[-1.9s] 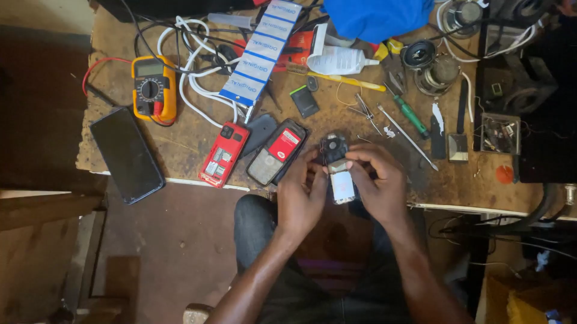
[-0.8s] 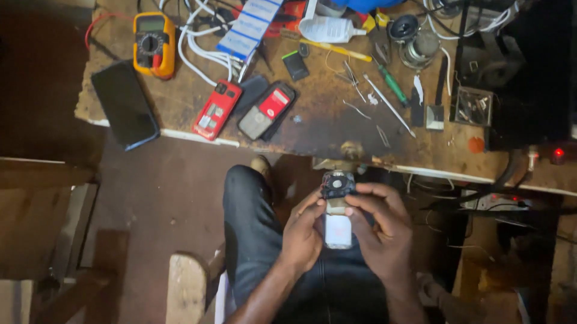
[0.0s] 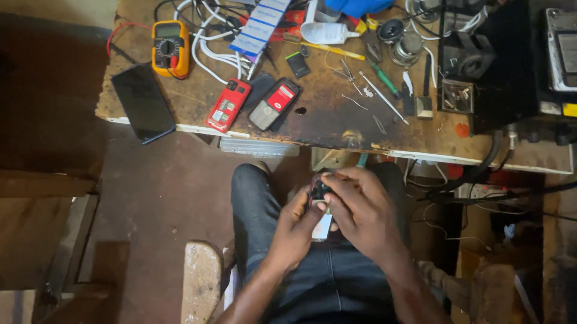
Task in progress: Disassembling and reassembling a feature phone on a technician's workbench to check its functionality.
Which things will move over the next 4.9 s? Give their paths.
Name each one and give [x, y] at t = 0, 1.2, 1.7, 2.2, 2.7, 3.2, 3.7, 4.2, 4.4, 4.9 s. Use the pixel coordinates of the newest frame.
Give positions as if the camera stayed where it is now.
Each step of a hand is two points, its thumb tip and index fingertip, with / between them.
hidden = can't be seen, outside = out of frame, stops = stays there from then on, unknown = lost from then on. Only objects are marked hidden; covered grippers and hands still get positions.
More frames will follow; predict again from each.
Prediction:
feature phone body with exposed circuit board: [321, 209] [332, 210] [335, 212] [335, 210] [337, 211] [337, 212] [338, 213] [338, 209] stops
left hand: [325, 200]/[331, 180] [339, 207]/[347, 197] [327, 198]/[346, 198] [327, 199]/[346, 199] [330, 200]/[348, 200] [331, 202]/[346, 194] [333, 203]/[349, 196] [331, 200]/[347, 199] [333, 199]/[348, 194] [332, 202]/[343, 188]
right hand: [331, 196]/[325, 177] [349, 200]/[340, 189] [348, 199]/[341, 185] [351, 198]/[344, 188] [349, 194]/[343, 184] [347, 196]/[346, 190] [346, 194]/[348, 189] [354, 193]/[352, 185] [349, 191]/[351, 189] [346, 189]/[352, 195]

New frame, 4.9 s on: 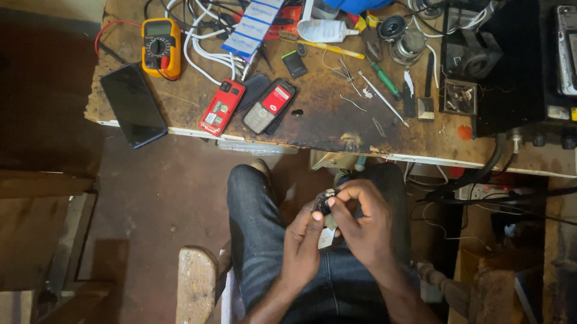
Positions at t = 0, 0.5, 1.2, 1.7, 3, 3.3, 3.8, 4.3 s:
feature phone body with exposed circuit board: [327, 219] [327, 220] [330, 221] [329, 221] [325, 192] [309, 163] [300, 166] [303, 168]
left hand: [319, 214]/[331, 197] [317, 209]/[335, 204] [317, 219]/[332, 206] [326, 211]/[340, 208] [318, 171]/[338, 177] [285, 145]/[319, 150] stops
right hand: [333, 200]/[340, 205] [333, 202]/[342, 193] [333, 215]/[339, 185] [333, 209]/[335, 187] [331, 168]/[332, 156] [333, 148]/[332, 133] [300, 190]/[300, 175] [301, 195]/[301, 179]

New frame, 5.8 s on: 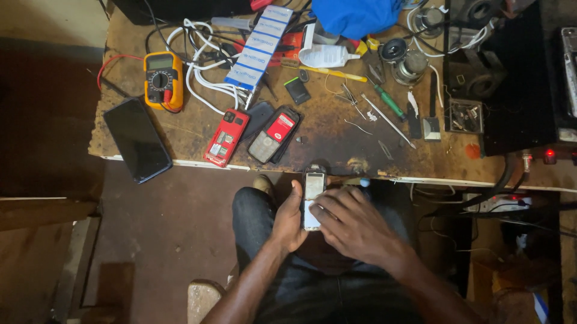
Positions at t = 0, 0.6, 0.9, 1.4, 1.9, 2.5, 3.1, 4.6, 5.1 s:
feature phone body with exposed circuit board: [314, 199] [317, 200] [308, 201] [227, 189] [223, 188] [230, 187] [230, 186] [334, 151] [313, 161]
black phone front casing with keypad: [273, 135] [273, 135] [273, 135] [273, 135] [273, 135] [273, 135] [272, 136] [397, 175] [387, 197]
red phone battery: [281, 127] [281, 127] [281, 127] [279, 126] [289, 121] [330, 112] stops
left hand: [298, 176]/[328, 184] [301, 182]/[332, 198] [300, 183]/[328, 199] [221, 186]/[252, 161] [228, 178]/[260, 159] [231, 180]/[261, 161] [236, 177]/[269, 168] [310, 167]/[326, 173] [304, 179]/[311, 189]
right hand: [318, 227]/[311, 211] [336, 194]/[328, 181] [328, 191]/[326, 174] [276, 140]/[281, 124] [288, 123]/[286, 118] [307, 142]/[299, 136] [279, 146]/[265, 123] [411, 172]/[408, 165] [401, 194]/[397, 184]

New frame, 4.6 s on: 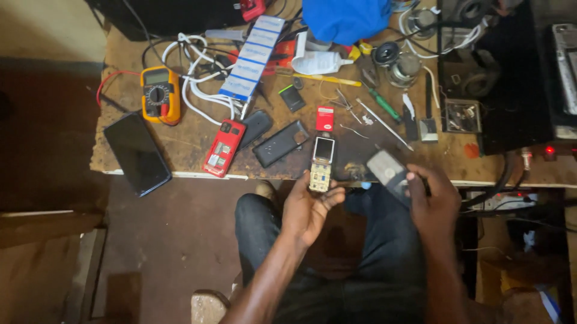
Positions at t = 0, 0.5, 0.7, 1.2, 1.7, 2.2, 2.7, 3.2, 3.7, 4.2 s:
feature phone body with exposed circuit board: [322, 163] [301, 175] stops
black phone front casing with keypad: [395, 178] [386, 202] [353, 225] [318, 203] [303, 204] [328, 198] [321, 198] [323, 211] [319, 203] [320, 208]
yellow toothbrush: [320, 77] [320, 77] [320, 77] [320, 77] [323, 75] [401, 103] [383, 195] [363, 196] [338, 199] [332, 203]
left hand: [308, 173]/[325, 179] [303, 186]/[310, 195] [315, 197]/[364, 231] [297, 197]/[333, 186] [287, 203]/[316, 197] [321, 202]/[330, 170] [311, 194]/[327, 179] [311, 199]/[326, 190] [304, 196]/[321, 176] [306, 202]/[316, 177]
right hand: [409, 175]/[406, 168] [399, 197]/[395, 188] [365, 209]/[352, 204] [352, 82]/[338, 79] [359, 84]/[353, 69] [404, 136]/[412, 118] [386, 219]/[389, 208] [384, 212]/[377, 206] [346, 221]/[343, 205] [335, 228]/[333, 219]

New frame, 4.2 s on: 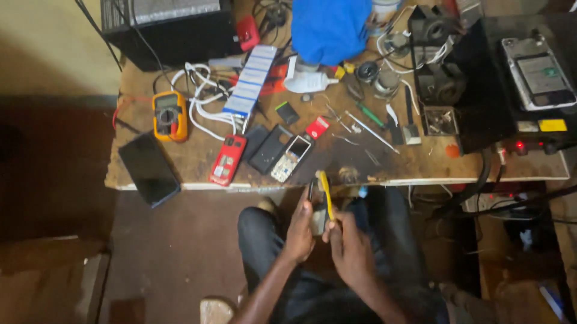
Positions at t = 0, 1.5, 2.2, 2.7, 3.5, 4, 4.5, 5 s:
black phone front casing with keypad: [317, 206] [309, 201] [304, 197] [309, 199] [301, 197] [297, 197] [296, 198] [290, 196]
yellow toothbrush: [329, 203] [332, 198] [321, 215] [323, 210] [324, 235] [325, 242] [316, 246] [317, 238]
left hand: [305, 203]/[313, 182] [297, 196]/[306, 176] [295, 199]/[306, 179] [301, 203]/[313, 183] [285, 198]/[302, 183] [278, 193]/[303, 181] [276, 194]/[302, 180] [271, 194]/[296, 178]
right hand: [333, 226]/[331, 219] [340, 219]/[337, 208] [326, 239]/[327, 224] [328, 233]/[327, 219] [330, 257]/[329, 245] [336, 265]/[332, 254] [329, 261]/[322, 254] [331, 256]/[326, 248]

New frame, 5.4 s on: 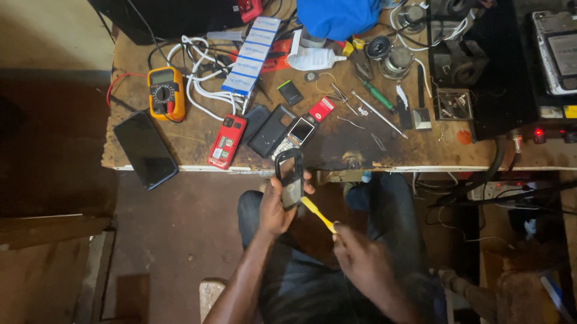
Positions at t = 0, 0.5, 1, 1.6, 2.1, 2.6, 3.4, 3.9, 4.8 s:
black phone front casing with keypad: [289, 179] [293, 179] [283, 178] [318, 181] [319, 182] [317, 183] [321, 183] [319, 185] [307, 174]
yellow toothbrush: [325, 221] [323, 219] [320, 227] [324, 220] [319, 205] [319, 190] [337, 179] [336, 177] [326, 199]
left hand: [273, 180]/[295, 161] [275, 181]/[309, 176] [263, 178]/[300, 172] [296, 164]/[324, 151] [301, 166]/[335, 178] [301, 166]/[319, 167] [307, 164]/[325, 169] [301, 172]/[329, 179] [288, 166]/[315, 160]
right hand: [337, 243]/[334, 228] [334, 246]/[332, 232] [330, 244]/[326, 242] [328, 242]/[321, 219] [324, 227]/[320, 201] [325, 214]/[320, 188] [342, 199]/[335, 176] [346, 198]/[336, 178] [330, 224]/[325, 198]

